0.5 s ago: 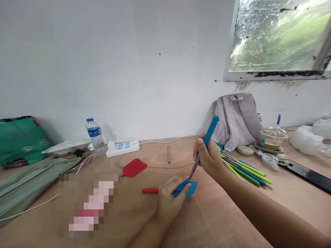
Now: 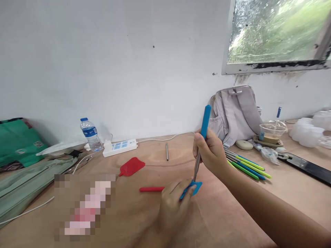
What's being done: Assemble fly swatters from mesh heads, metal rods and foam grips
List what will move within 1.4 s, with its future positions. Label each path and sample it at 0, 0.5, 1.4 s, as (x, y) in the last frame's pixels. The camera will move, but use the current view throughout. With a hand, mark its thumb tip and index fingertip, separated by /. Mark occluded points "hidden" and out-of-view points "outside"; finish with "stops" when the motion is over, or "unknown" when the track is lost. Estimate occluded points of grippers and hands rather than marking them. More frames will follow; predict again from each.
metal rod with blue grip: (202, 141) (194, 145) (192, 149)
right hand: (194, 136)/(196, 144) (185, 146)/(190, 154) (184, 151)/(188, 158)

